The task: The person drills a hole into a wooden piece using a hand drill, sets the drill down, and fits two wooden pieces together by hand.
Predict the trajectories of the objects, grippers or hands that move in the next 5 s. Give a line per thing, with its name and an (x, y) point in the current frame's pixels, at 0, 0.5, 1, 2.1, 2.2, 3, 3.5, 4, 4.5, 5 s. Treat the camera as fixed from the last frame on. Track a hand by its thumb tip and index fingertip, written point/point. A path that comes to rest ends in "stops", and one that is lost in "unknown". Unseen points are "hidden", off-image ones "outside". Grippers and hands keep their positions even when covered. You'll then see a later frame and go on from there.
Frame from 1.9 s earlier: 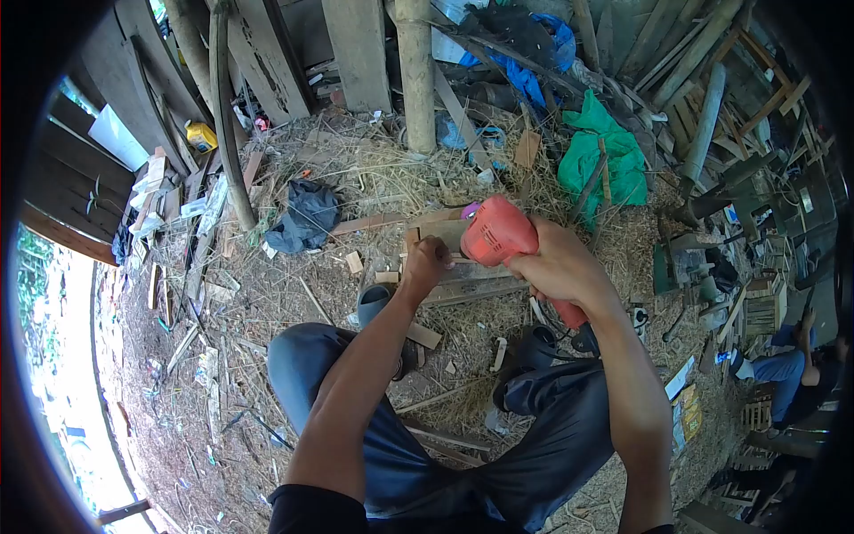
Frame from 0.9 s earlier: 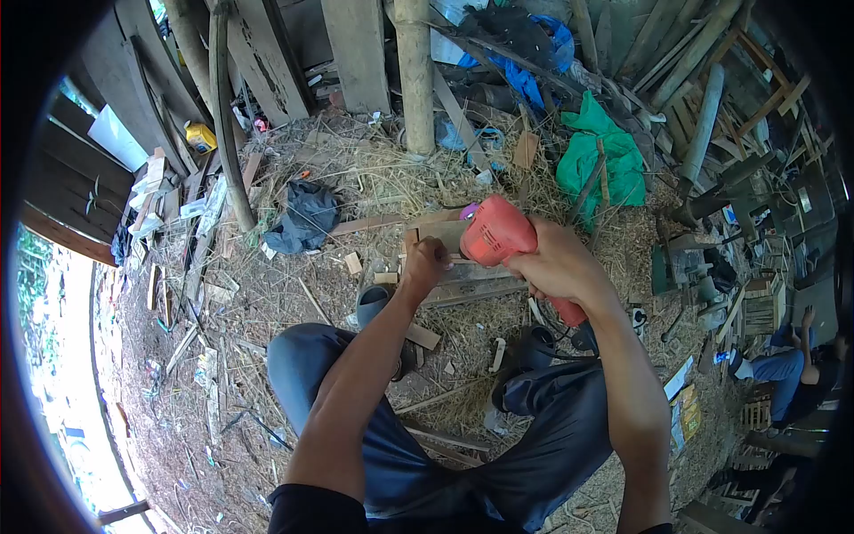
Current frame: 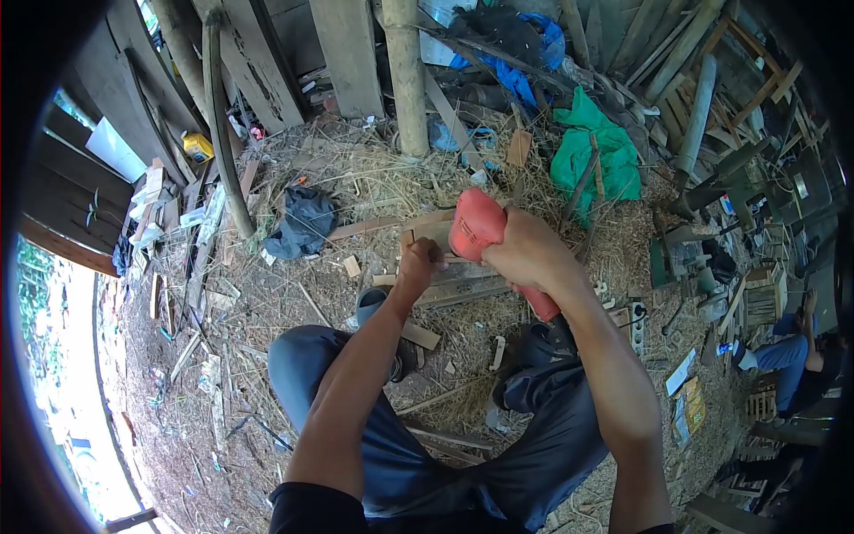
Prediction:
red electric drill: (486, 232) (486, 231) (478, 236) (480, 237) (480, 237) (473, 237) (473, 239) (482, 225) (505, 235) (497, 234)
right hand: (498, 248)/(503, 231) (501, 251)/(505, 227) (490, 257)/(500, 227) (497, 258)/(499, 228) (497, 256)/(497, 228) (492, 256)/(493, 227) (488, 259)/(492, 226) (495, 253)/(499, 218) (514, 259)/(520, 226) (513, 261)/(514, 224)

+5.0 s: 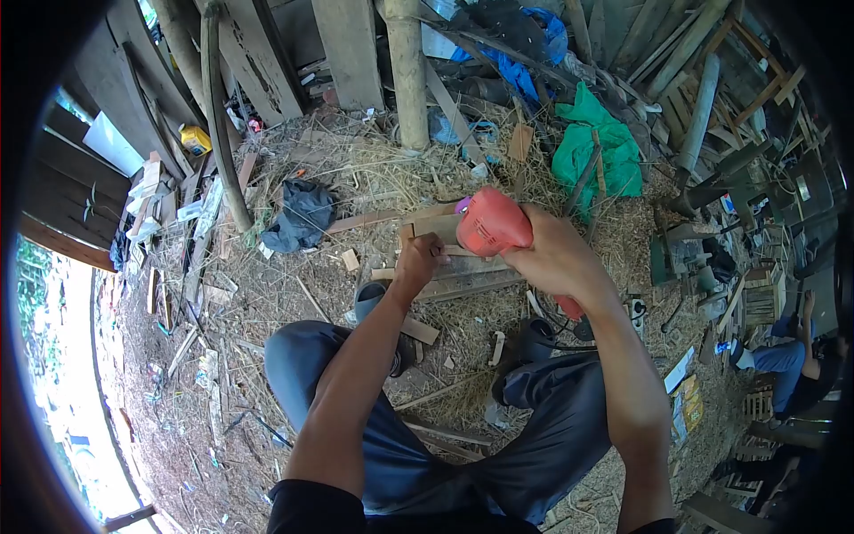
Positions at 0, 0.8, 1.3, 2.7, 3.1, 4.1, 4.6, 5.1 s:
red electric drill: (500, 228) (493, 228) (492, 228) (481, 229) stops
right hand: (517, 256)/(518, 219) (504, 249)/(509, 220) (505, 253)/(508, 222) (497, 250)/(499, 217) stops

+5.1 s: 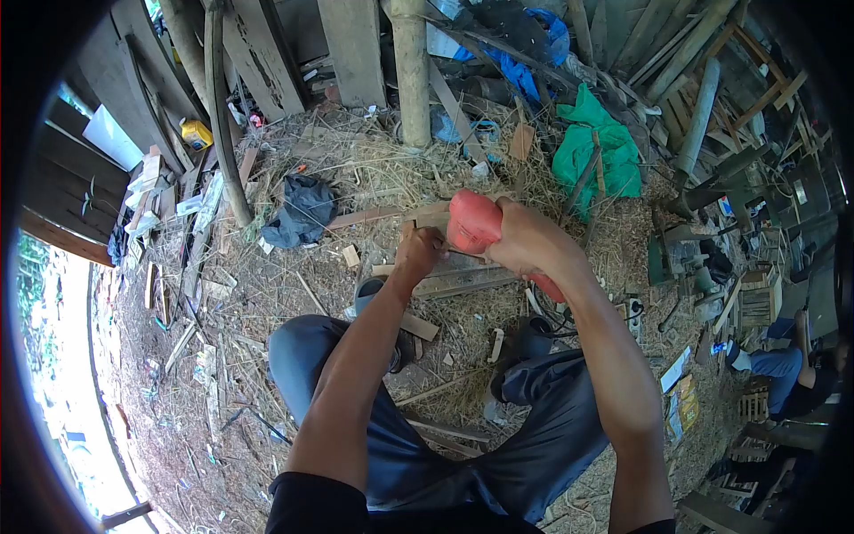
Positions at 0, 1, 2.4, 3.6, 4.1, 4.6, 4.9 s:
red electric drill: (480, 227) (496, 219) (483, 222) stops

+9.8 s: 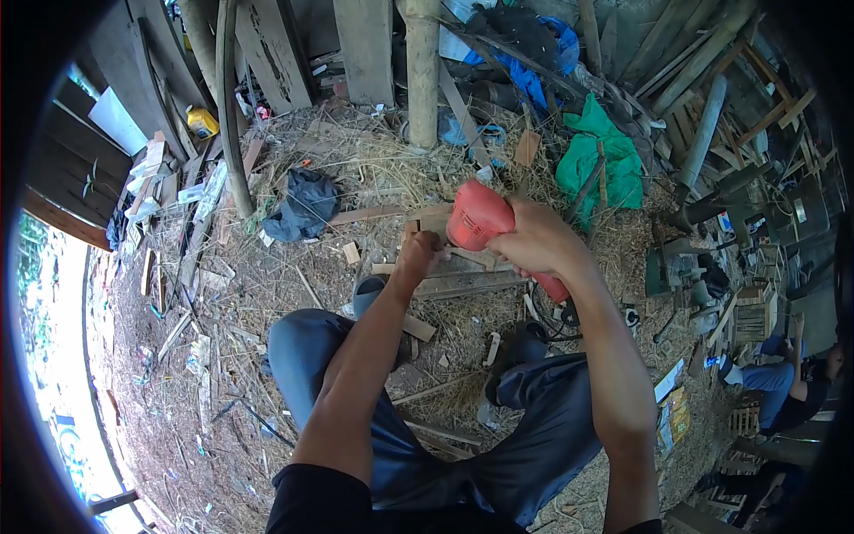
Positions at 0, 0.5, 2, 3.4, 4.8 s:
red electric drill: (487, 222) (484, 223) (480, 226) (480, 224) (468, 233)
right hand: (498, 244)/(503, 218) (495, 244)/(501, 220) (496, 244)/(498, 223) (493, 244)/(499, 230) (479, 248)/(490, 221)

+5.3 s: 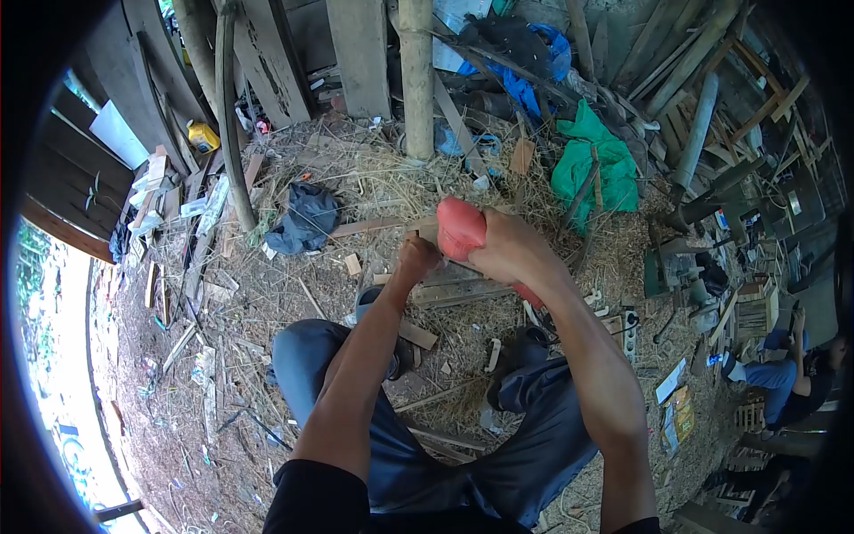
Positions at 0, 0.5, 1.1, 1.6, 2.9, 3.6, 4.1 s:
red electric drill: (467, 234) (506, 219) (549, 218) (519, 232) (515, 229) (505, 226) (499, 224)
short wooden strip: (463, 264) (513, 259) stops
left hand: (443, 258)/(435, 252) (444, 256)/(436, 253) (463, 257)/(459, 259) (442, 256)/(458, 244) (450, 262)/(452, 255) (446, 268)/(451, 249) (444, 267)/(450, 251)
right hand: (480, 254)/(486, 228) (515, 243)/(518, 216) (555, 240)/(564, 212) (530, 253)/(535, 229) (529, 249)/(526, 232) (514, 242)/(520, 227) (521, 243)/(518, 244)

